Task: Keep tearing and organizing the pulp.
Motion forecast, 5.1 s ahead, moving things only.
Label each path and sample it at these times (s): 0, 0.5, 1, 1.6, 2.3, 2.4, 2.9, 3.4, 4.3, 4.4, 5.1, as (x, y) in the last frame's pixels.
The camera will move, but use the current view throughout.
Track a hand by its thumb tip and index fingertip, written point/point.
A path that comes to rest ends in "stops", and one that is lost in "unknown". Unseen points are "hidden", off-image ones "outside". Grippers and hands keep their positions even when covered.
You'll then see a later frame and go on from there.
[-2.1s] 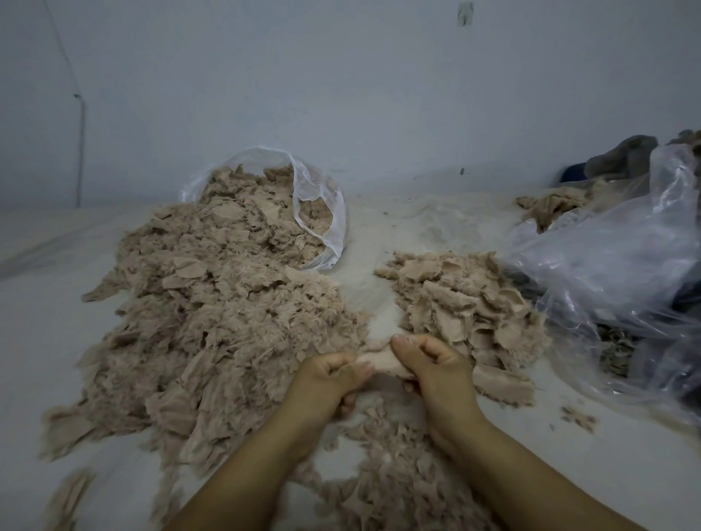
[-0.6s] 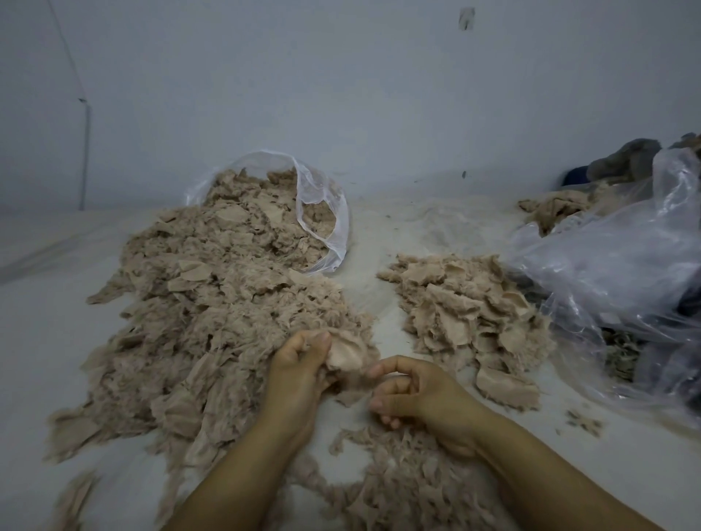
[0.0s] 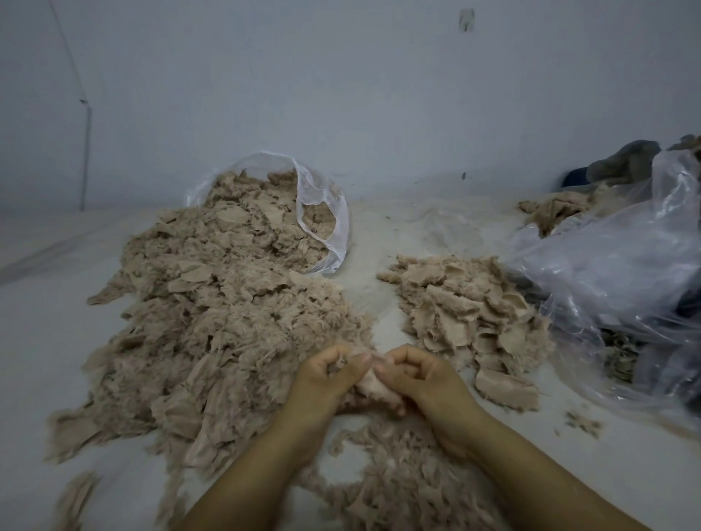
beige pulp piece: (372, 383) (363, 357) (364, 389) (369, 394) (379, 371) (379, 369) (419, 346) hidden hidden hidden hidden
small beige pulp scrap: hidden hidden hidden hidden hidden hidden hidden (358, 383) (388, 390) (389, 389) (373, 380)
left hand: (371, 359)/(374, 365) (373, 374)/(360, 338) (345, 347)/(360, 367) (363, 355)/(372, 368) (363, 350)/(373, 365) (357, 347)/(364, 365) (377, 392)/(370, 390) (350, 373)/(359, 373) (386, 393)/(381, 350) (373, 375)/(384, 366) (379, 393)/(369, 376)
right hand: (371, 369)/(376, 371) (378, 357)/(371, 353) (367, 381)/(377, 386) (360, 381)/(366, 377) (374, 362)/(378, 368) (383, 354)/(388, 362) (408, 339)/(413, 345) (371, 373)/(366, 359) (380, 365)/(383, 375) (376, 369)/(375, 374) (374, 369)/(382, 343)

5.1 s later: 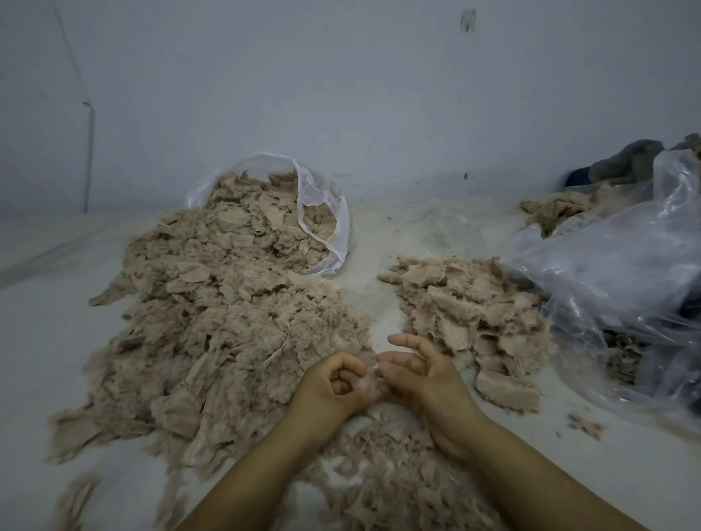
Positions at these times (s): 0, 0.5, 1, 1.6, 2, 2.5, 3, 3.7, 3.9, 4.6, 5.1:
small beige pulp scrap: (372, 381) (367, 359) (359, 379) (442, 297) hidden hidden hidden hidden hidden hidden hidden
frayed beige pulp sheet: hidden hidden hidden hidden hidden hidden (385, 381) (415, 359) (375, 356) (374, 381) (378, 398)
left hand: (379, 393)/(369, 377) (380, 392)/(370, 389) (353, 353)/(361, 360) (345, 352)/(357, 369) (324, 362)/(323, 322) (335, 364)/(352, 322) (381, 379)/(376, 340) (353, 370)/(361, 380) (366, 350)/(361, 325) (356, 344)/(371, 366) (373, 358)/(375, 359)
right hand: (374, 369)/(382, 343) (368, 367)/(373, 370) (364, 376)/(371, 381) (440, 307)/(426, 306) (346, 353)/(347, 317) (376, 366)/(376, 350) (392, 354)/(392, 342) (428, 332)/(431, 326) (389, 365)/(388, 348) (382, 358)/(379, 371) (375, 368)/(373, 382)

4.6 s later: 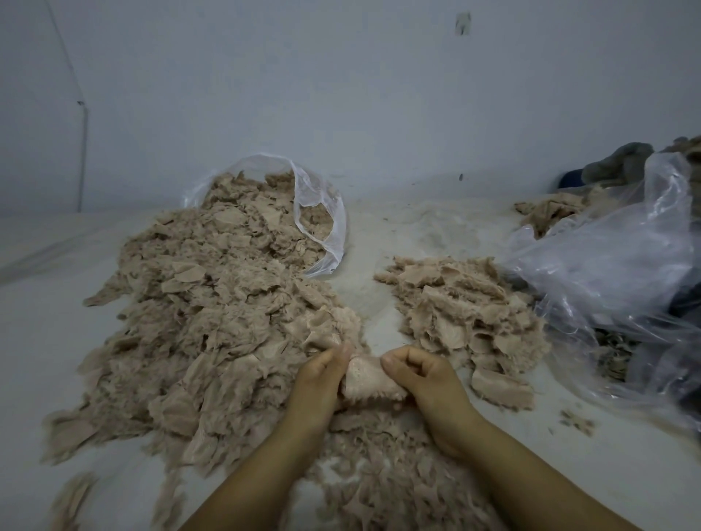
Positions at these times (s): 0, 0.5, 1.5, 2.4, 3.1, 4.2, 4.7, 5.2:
frayed beige pulp sheet: (371, 381) (375, 397) (380, 380) (385, 382) (449, 324) stops
rectangular beige pulp sheet: hidden hidden hidden hidden hidden (374, 392) (385, 377) (363, 401)
left hand: (353, 344)/(368, 366) (370, 358)/(372, 359) (368, 359)/(369, 378) (350, 354)/(352, 380) (332, 361)/(351, 344) (391, 414)/(377, 357) (369, 383)/(370, 364) (356, 372)/(361, 372)
right hand: (379, 358)/(376, 370) (372, 367)/(371, 381) (385, 364)/(389, 370) (379, 360)/(388, 373) (344, 383)/(355, 391) (377, 382)/(387, 392) (387, 373)/(391, 381) (407, 393)/(394, 404)

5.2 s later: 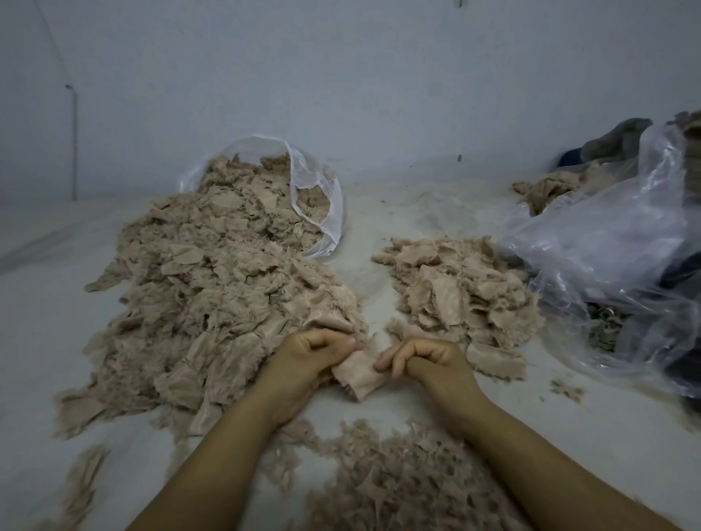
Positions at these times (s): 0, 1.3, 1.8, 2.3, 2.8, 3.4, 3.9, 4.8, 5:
rectangular beige pulp sheet: (360, 372) (436, 305) stops
flat beige pulp flake: hidden hidden (333, 324) (337, 339) (317, 310) (320, 314) (327, 314) (372, 331) (397, 321)
frayed beige pulp piece: hidden hidden hidden hidden (339, 356) (335, 361) (344, 384) hidden hidden
left hand: (353, 346)/(359, 346) (354, 334)/(364, 333) (321, 332)/(326, 311) (340, 335)/(338, 328) (307, 316)/(300, 326) (298, 313)/(301, 304) (315, 314)/(316, 306) (354, 339)/(356, 351) (347, 320)/(352, 333)
right hand: (403, 366)/(391, 374) (359, 343)/(370, 365) (350, 338)/(368, 330) (344, 357)/(347, 334) (355, 337)/(370, 349) (349, 347)/(355, 357) (337, 348)/(336, 358) (359, 334)/(356, 330) (381, 318)/(375, 318)

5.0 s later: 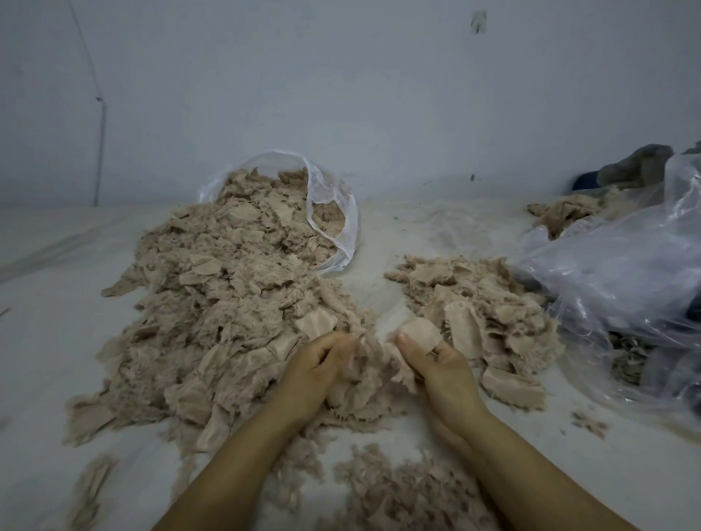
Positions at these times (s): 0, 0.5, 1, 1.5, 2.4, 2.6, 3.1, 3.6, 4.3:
flat beige pulp flake: (414, 343) (388, 360) (456, 300) (467, 306) stops
frayed beige pulp piece: hidden hidden hidden (365, 383) (382, 381) (380, 370) (390, 361) (417, 353) (382, 363)
left hand: (362, 339)/(366, 352) (375, 358)/(379, 355) (336, 327)/(334, 362) (355, 366)/(368, 378) (372, 354)/(377, 359) (369, 365)/(365, 382) (385, 369)/(388, 358) (382, 361)/(381, 361) (368, 357)/(369, 366)
right hand: (397, 338)/(390, 337) (376, 359)/(389, 350) (462, 305)/(442, 308) (372, 369)/(383, 375) (372, 359)/(378, 367) (387, 350)/(390, 351) (388, 348)/(392, 342) (395, 342)/(395, 350) (387, 345)/(387, 350)

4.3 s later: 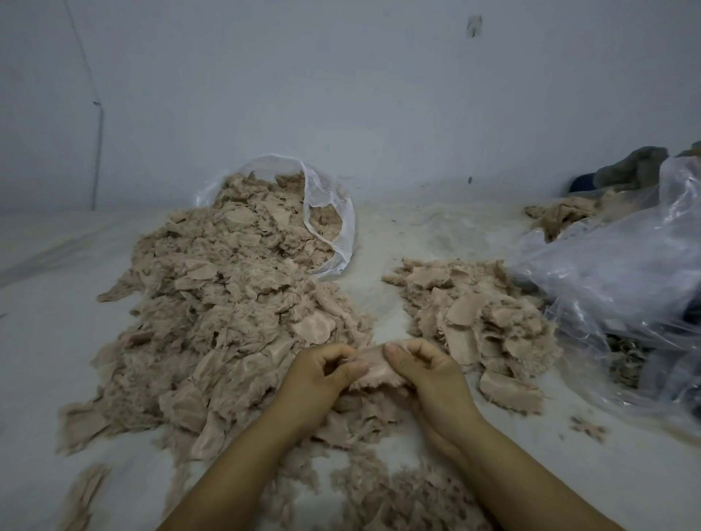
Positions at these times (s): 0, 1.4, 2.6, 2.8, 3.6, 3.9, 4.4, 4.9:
rounded beige pulp sheet: hidden (374, 399) (382, 387) (385, 378) (472, 301) stops
ragged beige pulp piece: hidden hidden hidden hidden (386, 390) (373, 364) (374, 382) (381, 364)
left hand: (365, 362)/(365, 371) (389, 413)/(376, 392) (370, 365)/(370, 382) (359, 353)/(362, 375) (369, 379)/(375, 348) (352, 360)/(361, 382) (377, 368)/(370, 364) (337, 337)/(340, 362)
right hand: (384, 350)/(383, 355) (382, 383)/(374, 385) (370, 361)/(373, 371) (382, 352)/(382, 367) (375, 364)/(375, 366) (391, 372)/(382, 348) (376, 360)/(375, 376) (393, 346)/(393, 361)

